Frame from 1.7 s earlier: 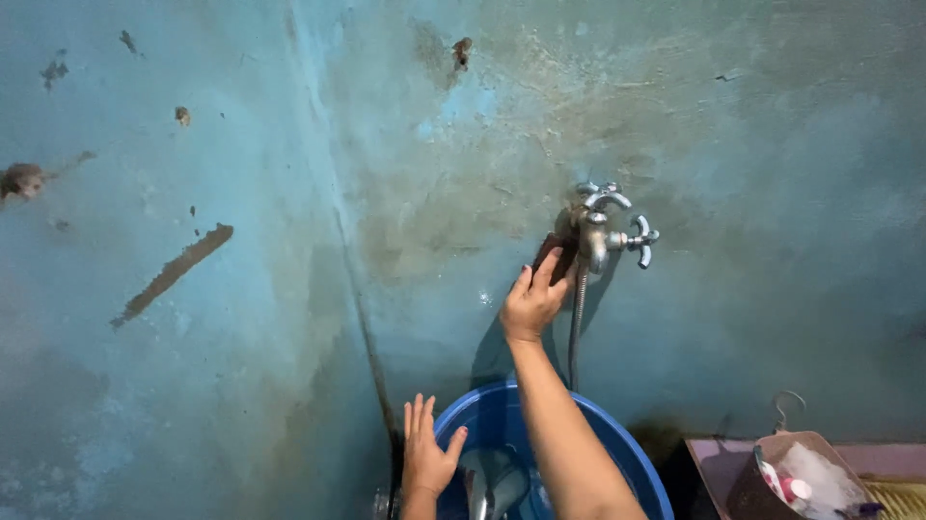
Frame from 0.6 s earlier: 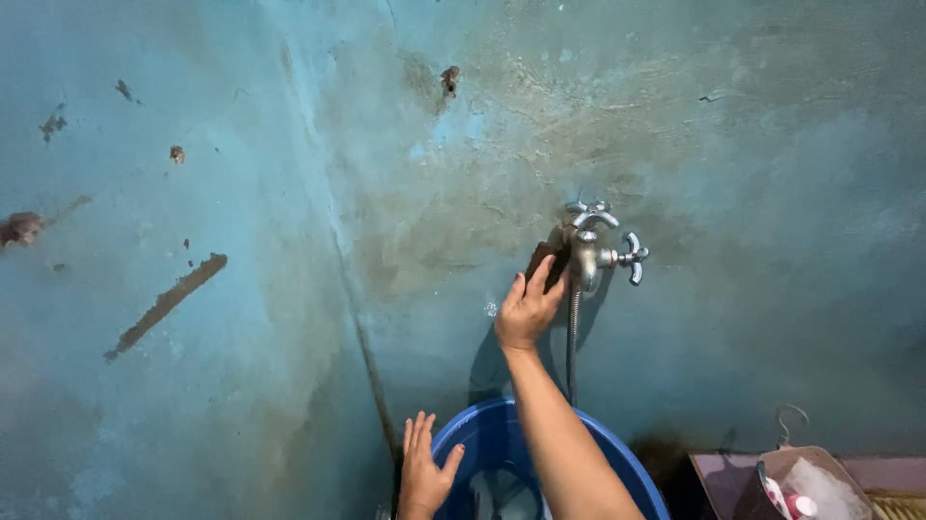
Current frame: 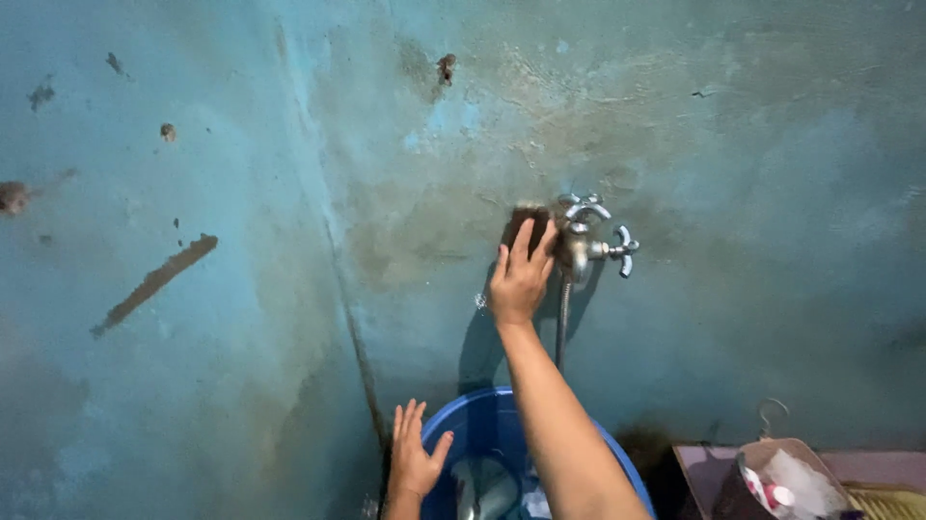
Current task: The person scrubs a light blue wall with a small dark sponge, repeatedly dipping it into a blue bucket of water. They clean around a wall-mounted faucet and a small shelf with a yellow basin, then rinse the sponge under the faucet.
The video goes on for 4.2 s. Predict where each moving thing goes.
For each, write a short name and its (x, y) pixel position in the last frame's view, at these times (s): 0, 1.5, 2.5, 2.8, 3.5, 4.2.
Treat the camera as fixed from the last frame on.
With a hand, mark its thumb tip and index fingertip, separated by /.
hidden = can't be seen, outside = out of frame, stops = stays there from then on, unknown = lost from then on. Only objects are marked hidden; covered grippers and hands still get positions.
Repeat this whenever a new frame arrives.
dark scrub brush with pale bristles: (528, 230) (453, 338) (385, 343) (397, 274) (437, 283) (410, 280)
left hand: (449, 432)/(424, 404) (432, 444)/(409, 418) (428, 443)/(403, 417) (429, 439)/(405, 415) (428, 441)/(407, 417) (426, 433)/(405, 413)
right hand: (507, 249)/(530, 225) (475, 350)/(450, 337) (402, 350)/(372, 341) (411, 289)/(381, 281) (455, 293)/(434, 282) (427, 282)/(392, 278)

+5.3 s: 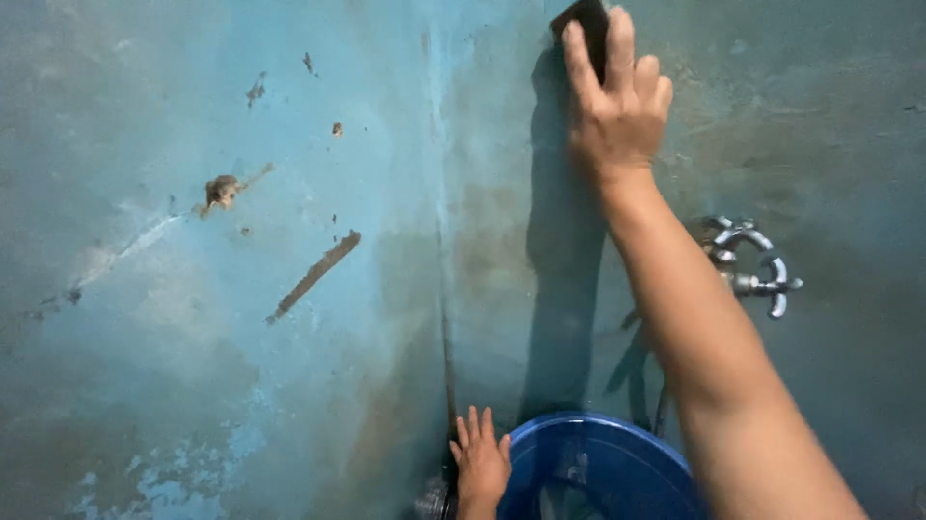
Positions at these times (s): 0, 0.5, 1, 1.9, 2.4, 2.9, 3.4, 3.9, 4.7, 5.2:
dark scrub brush with pale bristles: (589, 39) (537, 60) (533, 42) (642, 194) (567, 236) (464, 337) (457, 183) (470, 25) (493, 110) outside
left hand: (507, 437)/(486, 413) (503, 439)/(483, 415) (502, 440)/(485, 414) (506, 439)/(491, 412) (503, 442)/(488, 413) (503, 443)/(487, 413) (500, 446)/(489, 415) (504, 445)/(491, 413) (507, 446)/(500, 417) (516, 447)/(507, 418)
right hand: (593, 83)/(573, 34) (560, 101)/(523, 57) (557, 92)/(518, 41) (617, 218)/(636, 182) (587, 245)/(546, 234) (474, 348)/(445, 336) (472, 214)/(433, 197) (484, 58)/(448, 31) (511, 129)/(470, 100) (659, 41)/outside

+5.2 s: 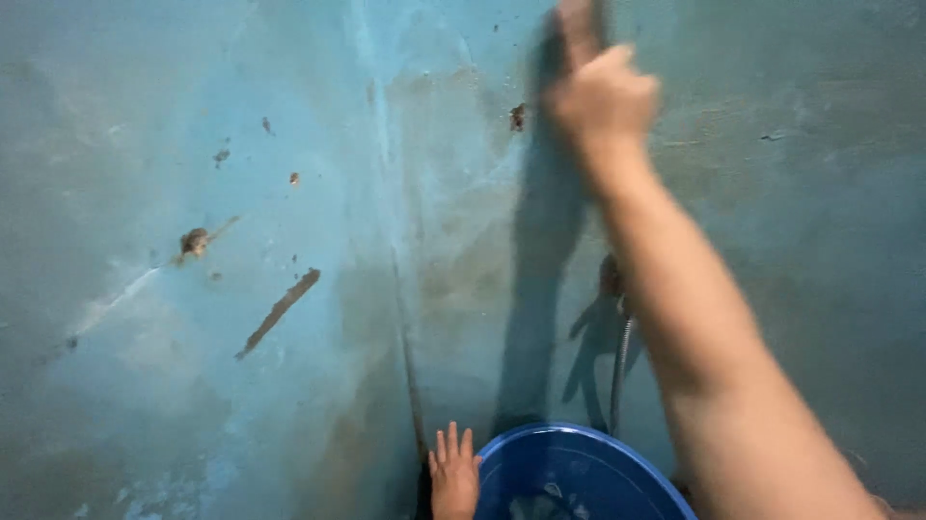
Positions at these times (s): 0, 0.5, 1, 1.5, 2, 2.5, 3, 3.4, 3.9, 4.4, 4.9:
dark scrub brush with pale bristles: (582, 26) (796, 34) (690, 103) (808, 135) (762, 212) (736, 279) (785, 242) (898, 170) (839, 269) (572, 331) (522, 274)
left hand: (477, 459)/(466, 433) (474, 458)/(465, 430) (471, 461)/(459, 435) (467, 466)/(456, 438) (487, 455)/(469, 430) (699, 291)/(673, 240) (674, 283)/(674, 228) (685, 268)/(680, 221) (762, 310)/(731, 263) (582, 300)/(523, 321) (517, 264)/(490, 248)
right hand: (561, 84)/(578, 18) (731, 66)/(795, 44) (661, 138)/(682, 86) (751, 170)/(801, 118) (729, 236)/(760, 193) (734, 292)/(722, 261) (780, 268)/(787, 214) (860, 206)/(912, 151) (872, 265)/(819, 253) (639, 284)/(627, 274) (734, 202)/(801, 147)

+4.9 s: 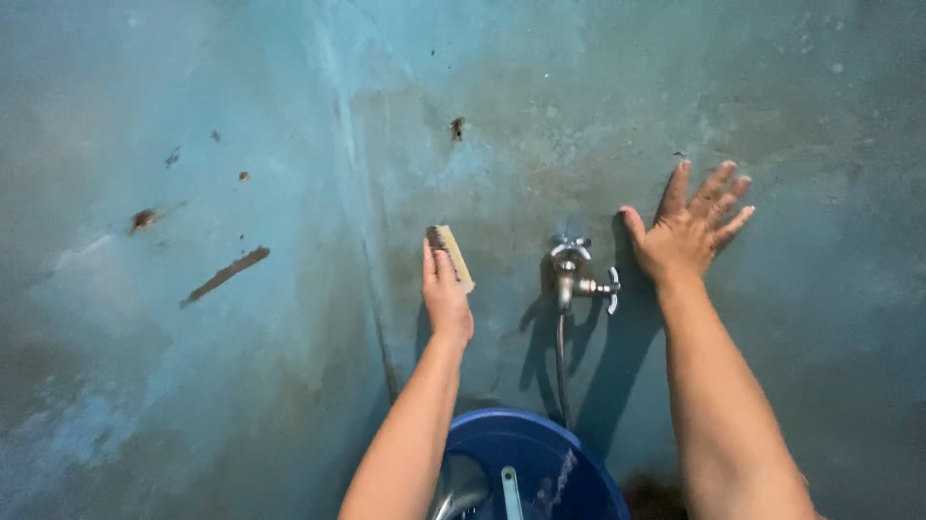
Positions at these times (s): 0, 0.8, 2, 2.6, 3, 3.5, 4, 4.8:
dark scrub brush with pale bristles: (450, 259) (519, 244) (601, 152) (570, 50) (515, 220) (474, 242) (567, 315) (444, 279)
left hand: (443, 250)/(428, 236) (527, 251)/(538, 234) (603, 165)/(617, 134) (592, 81)/(594, 53) (529, 234)/(532, 210) (493, 256)/(483, 236) (572, 323)/(559, 312) (459, 275)/(447, 282)
right hand: (625, 206)/(684, 160) (619, 207)/(684, 163) (635, 201)/(675, 163) (635, 205)/(679, 169) (631, 206)/(674, 170) (647, 205)/(688, 169) stops

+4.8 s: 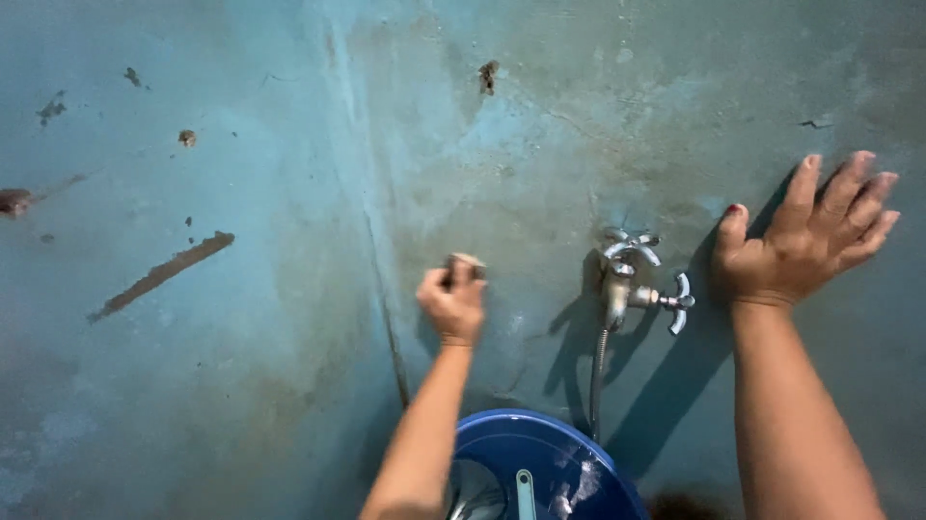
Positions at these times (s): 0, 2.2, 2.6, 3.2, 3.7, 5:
dark scrub brush with pale bristles: (463, 273) (432, 260) (418, 298) (497, 184) (489, 156) (660, 144)
left hand: (481, 270)/(466, 277) (446, 259)/(423, 246) (429, 293)/(403, 289) (504, 171)/(500, 199) (510, 162)/(493, 135) (659, 175)/(691, 132)
right hand: (744, 202)/(814, 156) (745, 216)/(759, 206) (741, 212)/(802, 171) (733, 200)/(801, 159) (732, 203)/(796, 160) (706, 199)/(783, 153)

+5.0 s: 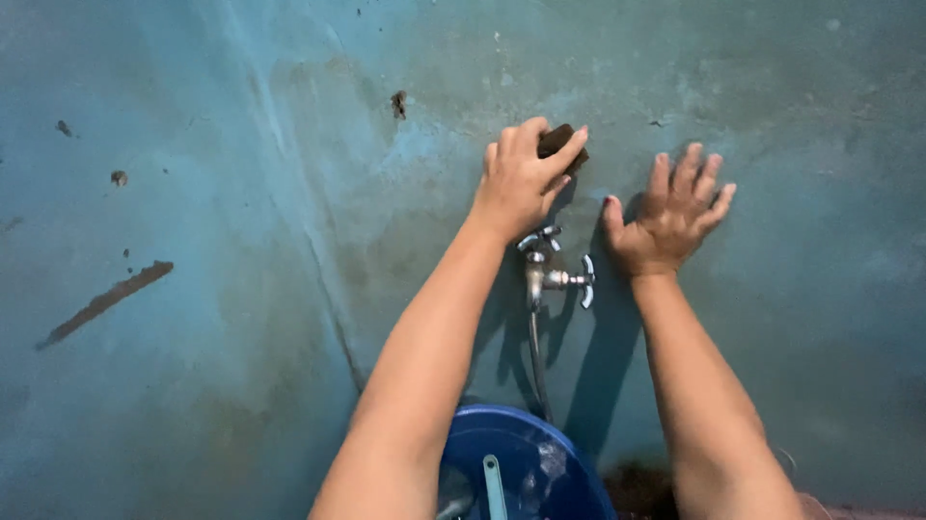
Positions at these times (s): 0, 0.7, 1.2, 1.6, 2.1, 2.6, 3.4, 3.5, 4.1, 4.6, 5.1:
dark scrub brush with pale bristles: (561, 150) (600, 209) (590, 202) (784, 139) (762, 184) (814, 237) (635, 271) (637, 309) (705, 306) (590, 174) (655, 90)
left hand: (566, 177)/(583, 137) (521, 206)/(545, 170) (575, 222)/(529, 221) (542, 211)/(528, 227) (536, 203)/(526, 222) (536, 201)/(526, 221) (534, 198)/(519, 220) stops
right hand: (609, 194)/(662, 149) (622, 226)/(574, 210) (578, 222)/(574, 199) (782, 174)/(785, 122) (755, 210)/(767, 183) (787, 252)/(824, 227) (637, 287)/(632, 273) (641, 315)/(630, 308) (714, 322)/(706, 304) (597, 189)/(574, 177) (691, 115)/(683, 74)

